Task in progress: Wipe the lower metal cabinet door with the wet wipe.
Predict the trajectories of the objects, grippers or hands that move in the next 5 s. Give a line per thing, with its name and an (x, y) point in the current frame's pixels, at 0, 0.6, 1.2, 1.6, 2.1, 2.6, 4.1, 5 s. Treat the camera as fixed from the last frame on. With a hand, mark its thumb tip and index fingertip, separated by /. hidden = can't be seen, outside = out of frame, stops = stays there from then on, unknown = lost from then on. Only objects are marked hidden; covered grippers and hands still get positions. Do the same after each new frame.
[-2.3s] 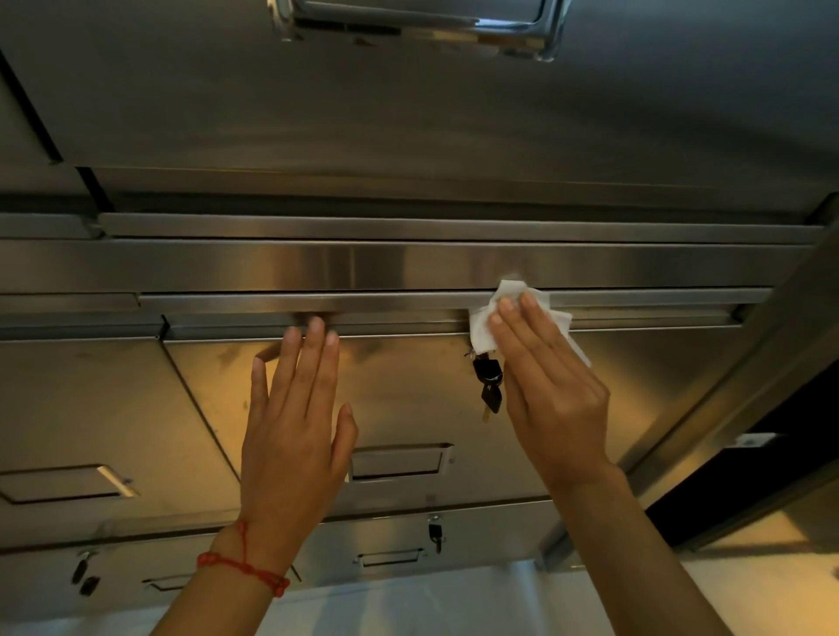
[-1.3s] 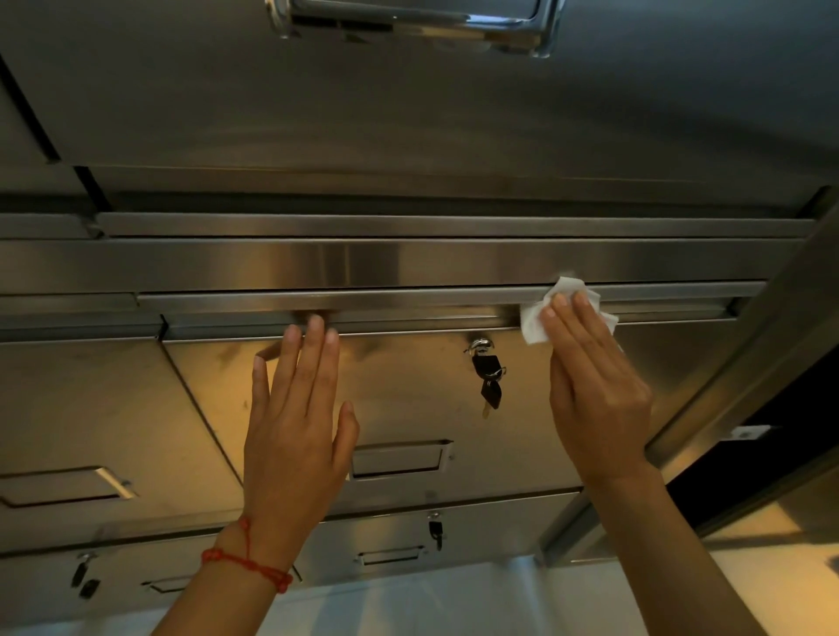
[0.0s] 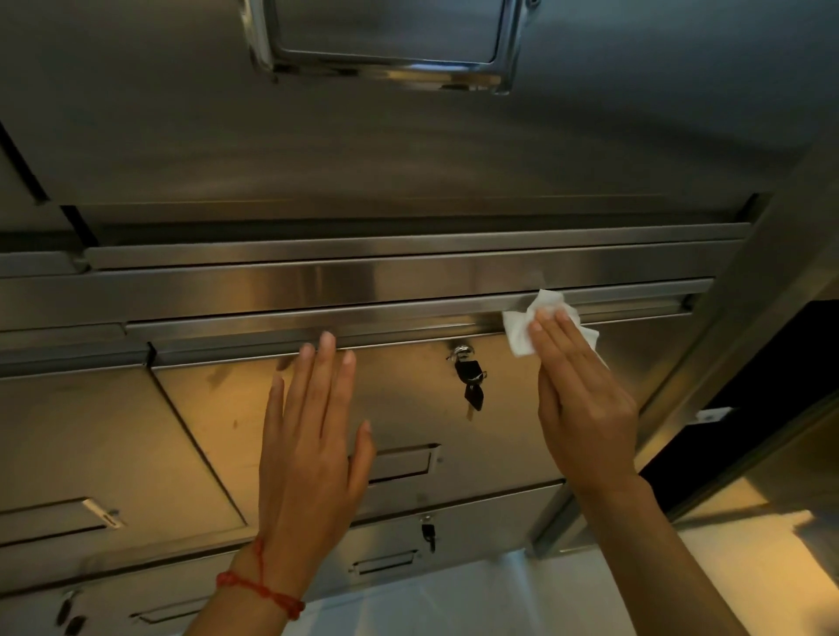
white wet wipe: (548, 325) (580, 325) (586, 312) (572, 313) (575, 310) (558, 311) (642, 304) (634, 307)
left hand: (361, 413)/(341, 348) (471, 403)/(457, 345) (496, 385)/(481, 329) (489, 385)/(474, 332) stops
right hand: (537, 357)/(542, 320) (571, 352)/(574, 321) (580, 333)/(579, 309) (566, 332)/(564, 308) (564, 331)/(563, 307) (546, 331)/(542, 308) (638, 327)/(635, 303) (627, 329)/(628, 307)

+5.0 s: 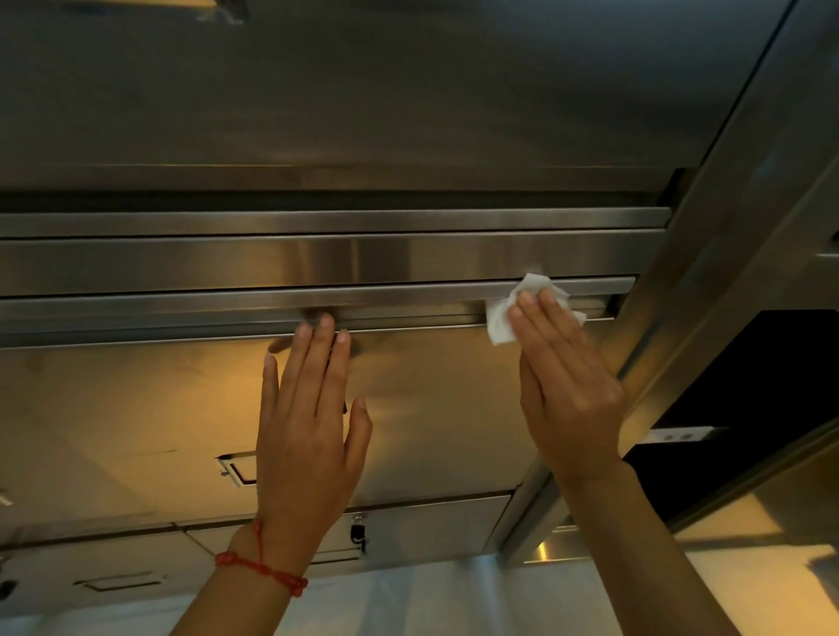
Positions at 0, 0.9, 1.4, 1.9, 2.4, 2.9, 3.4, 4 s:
white wet wipe: (532, 308) (596, 300) (501, 308) (434, 307) (348, 312) (307, 316) (354, 310) (316, 314)
left hand: (355, 390)/(338, 329) (355, 392)/(338, 329) (351, 395)/(336, 329) (308, 402)/(280, 332) (271, 406)/(242, 337) (258, 409)/(231, 340) (255, 407)/(231, 342) (235, 412)/(205, 344)
right hand: (525, 334)/(524, 307) (585, 325)/(589, 297) (490, 336)/(491, 305) (417, 340)/(420, 303) (329, 336)/(331, 306) (296, 341)/(291, 309) (343, 333)/(340, 304) (298, 340)/(295, 310)

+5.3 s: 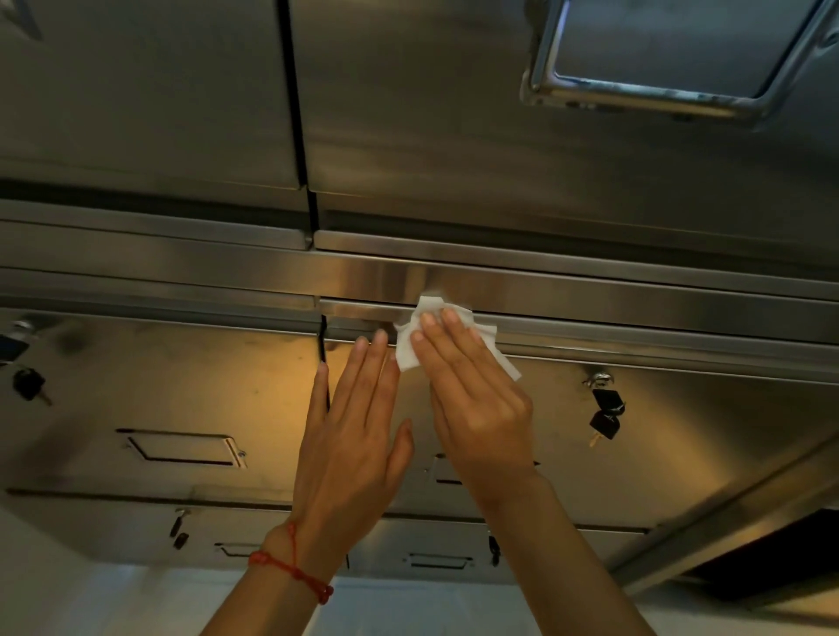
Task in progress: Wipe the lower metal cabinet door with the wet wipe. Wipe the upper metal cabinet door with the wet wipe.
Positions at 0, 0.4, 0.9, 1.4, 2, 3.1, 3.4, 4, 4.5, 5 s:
white wet wipe: (444, 334) (426, 333) (418, 237) (461, 31) outside hidden hidden hidden hidden hidden
left hand: (406, 413)/(389, 345) (365, 397)/(357, 325) (319, 328)/(314, 239) (253, 131)/(263, 72) outside unknown
right hand: (429, 357)/(425, 328) (423, 359)/(415, 325) (419, 272)/(402, 225) (454, 154)/outside (515, 14)/outside unknown

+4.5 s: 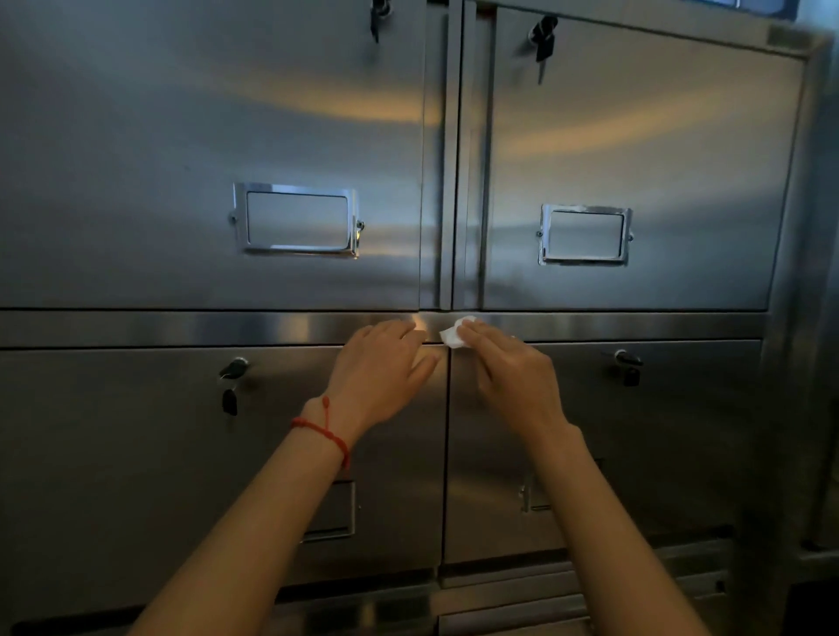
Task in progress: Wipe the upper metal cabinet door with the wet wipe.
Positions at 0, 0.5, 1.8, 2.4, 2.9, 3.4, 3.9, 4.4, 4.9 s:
white wet wipe: (464, 333) (464, 269) (449, 200) (449, 177) (449, 171) (449, 167) (450, 167) (450, 160) (450, 140)
left hand: (434, 348)/(425, 330) (437, 286)/(430, 254) (418, 218)/(399, 176) (417, 206)/(400, 162) (417, 206)/(398, 161) (416, 205)/(390, 159) stops
right hand: (479, 362)/(465, 330) (474, 294)/(464, 265) (445, 216)/(443, 196) (448, 211)/(443, 175) (449, 205)/(442, 171) (444, 204)/(442, 168) (445, 204)/(443, 168) (451, 196)/(443, 159) (450, 178)/(443, 140)

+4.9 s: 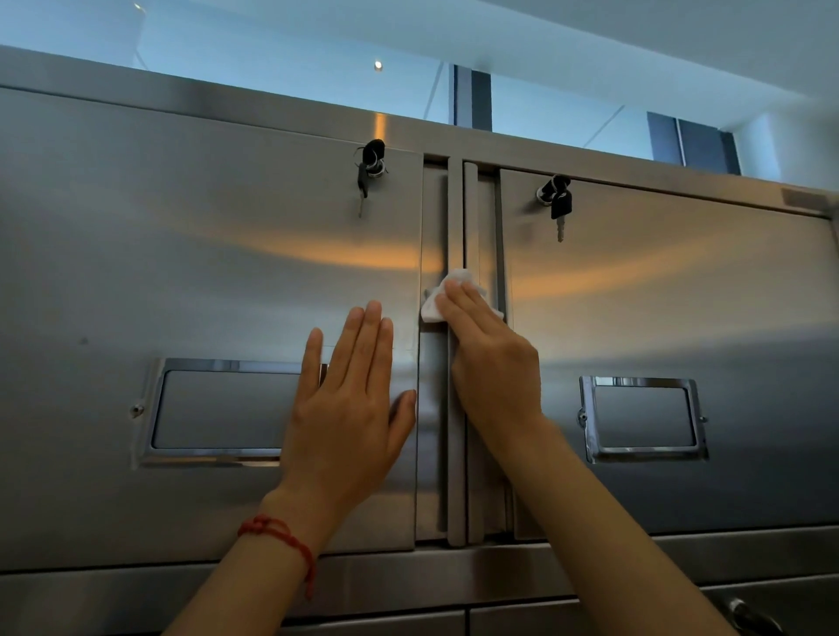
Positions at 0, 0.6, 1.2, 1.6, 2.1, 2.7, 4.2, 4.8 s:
white wet wipe: (455, 298) (456, 276) (457, 272) (456, 288) (457, 275) (456, 263) (457, 243) (457, 243)
right hand: (455, 341)/(446, 298) (456, 323)/(446, 277) (458, 317)/(448, 277) (469, 330)/(449, 295) (467, 311)/(450, 277) (461, 304)/(448, 266) (465, 279)/(449, 245) (462, 284)/(447, 247)

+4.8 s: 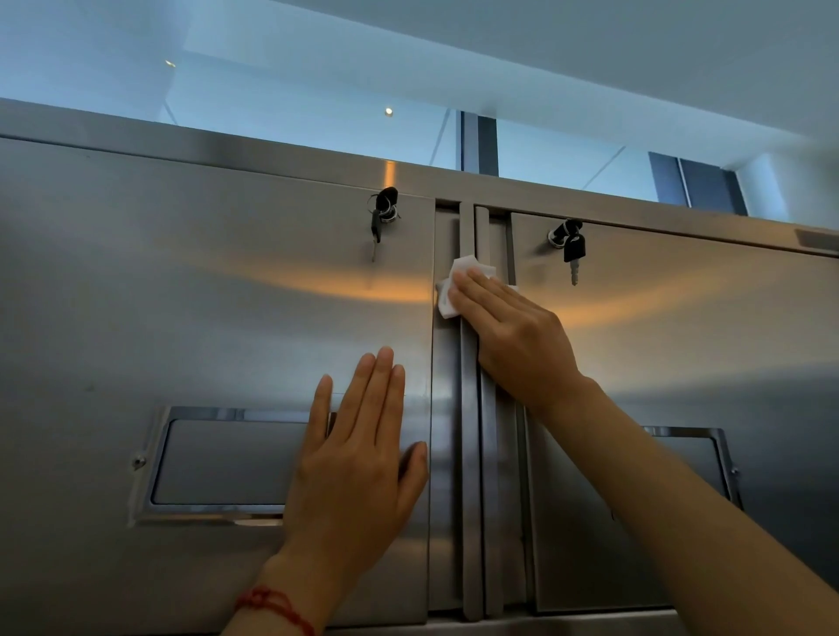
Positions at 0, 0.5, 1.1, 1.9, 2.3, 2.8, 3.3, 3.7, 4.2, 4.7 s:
white wet wipe: (469, 286) (470, 281) (470, 278) (471, 280) (473, 334) (472, 382) (476, 440) (480, 496) (482, 540) (481, 540)
right hand: (474, 327)/(460, 289) (477, 322)/(464, 282) (480, 321)/(464, 281) (477, 324)/(461, 284) (473, 383)/(463, 339) (472, 429)/(463, 388) (470, 475)/(463, 437) (468, 534)/(459, 488) (464, 588)/(456, 539) (463, 590)/(458, 539)

